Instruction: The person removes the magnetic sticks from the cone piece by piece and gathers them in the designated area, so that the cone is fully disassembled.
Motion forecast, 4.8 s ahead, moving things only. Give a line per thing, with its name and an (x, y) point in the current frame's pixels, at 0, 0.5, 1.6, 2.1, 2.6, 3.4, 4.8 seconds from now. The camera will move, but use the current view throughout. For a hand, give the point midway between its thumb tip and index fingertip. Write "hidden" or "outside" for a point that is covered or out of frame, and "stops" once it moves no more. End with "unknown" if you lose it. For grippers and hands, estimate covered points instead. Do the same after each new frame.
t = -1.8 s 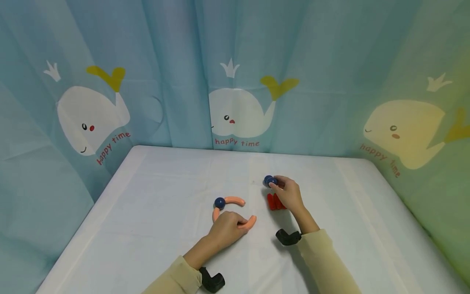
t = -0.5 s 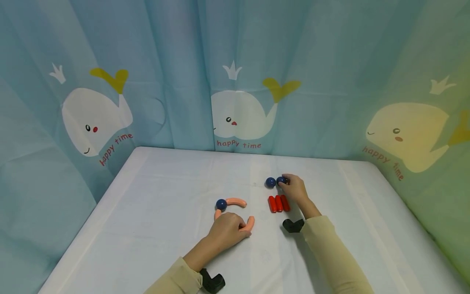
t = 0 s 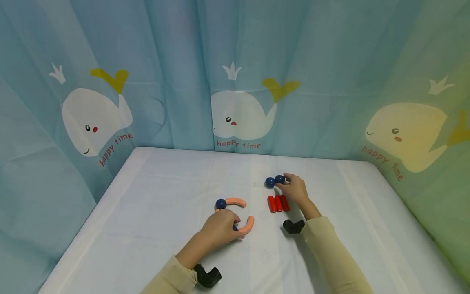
curved pink magnetic stick: (248, 226) (247, 227) (248, 215) (249, 213) (266, 206) (296, 205) hidden
left hand: (251, 233) (243, 234) (248, 225) (248, 226) (247, 226) (247, 226) (242, 224)
right hand: (290, 179) (289, 184) (258, 209) (259, 207) (273, 199) (303, 199) (284, 196)

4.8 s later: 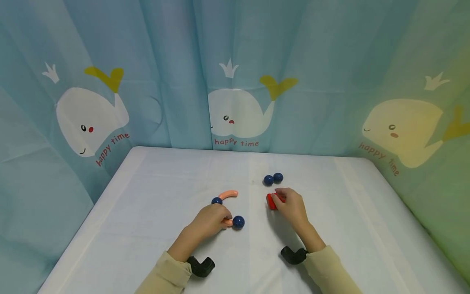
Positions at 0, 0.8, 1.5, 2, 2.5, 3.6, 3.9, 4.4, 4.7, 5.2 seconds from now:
blue magnetic ball: (239, 222) (240, 222) (261, 203) (285, 182) (291, 180) (288, 180) stops
blue magnetic ball: (217, 202) (217, 202) (217, 202) (217, 202) (217, 202) (219, 203) (219, 204) (220, 205) (228, 208) (231, 212)
curved pink magnetic stick: (227, 222) (229, 223) (230, 224) (229, 224) (229, 224) (228, 223) (225, 220) (226, 221) (240, 221) (246, 212)
left hand: (241, 222) (243, 225) (243, 225) (243, 225) (243, 226) (243, 214) (231, 205) (232, 209) (239, 210) (243, 212)
right hand: (282, 194) (248, 223) (268, 202) (293, 184) (299, 179) (299, 180) (300, 180) (287, 192) (277, 202) (266, 213)

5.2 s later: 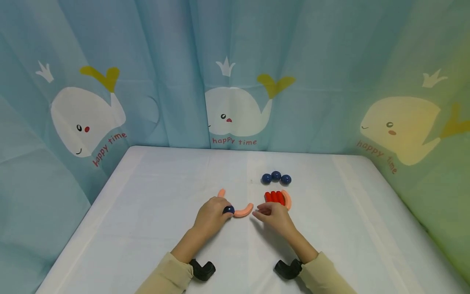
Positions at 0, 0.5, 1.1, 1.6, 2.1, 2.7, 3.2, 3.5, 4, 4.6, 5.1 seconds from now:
blue magnetic ball: (228, 212) (231, 214) (232, 215) (232, 216) (232, 216) (232, 215) (232, 216) (232, 216) (233, 218) (232, 224) (232, 222)
curved pink magnetic stick: (245, 212) (245, 210) (245, 208) (251, 201) (278, 195) (295, 198) stops
curved pink magnetic stick: (221, 194) (218, 197) (217, 198) (217, 199) (216, 199) (217, 199) (217, 199) (217, 199) (215, 202) (236, 206) (232, 210)
left hand: (241, 211) (241, 215) (243, 216) (242, 216) (242, 216) (243, 215) (243, 216) (243, 215) (248, 218) (248, 225) (241, 226)
right hand: (264, 211) (257, 204) (256, 204) (261, 195) (287, 189) (304, 193) (302, 194) (301, 194) (304, 190) (264, 197) (242, 208)

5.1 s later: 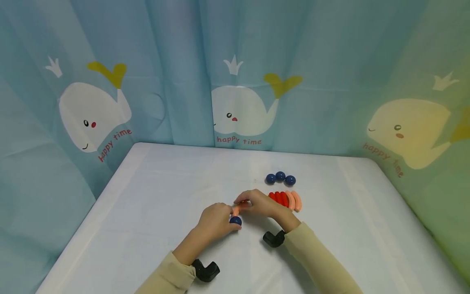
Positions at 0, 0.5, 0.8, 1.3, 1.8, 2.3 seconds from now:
blue magnetic ball: (236, 221) (233, 219) (235, 219) (242, 207) (248, 186) (256, 178)
curved pink magnetic stick: (236, 209) (243, 212) (262, 192) (297, 192) (310, 200) (306, 201)
left hand: (245, 225) (244, 222) (245, 220) (253, 208) (259, 187) (267, 181)
right hand: (246, 208) (251, 214) (269, 194) (304, 192) (317, 200) (315, 201)

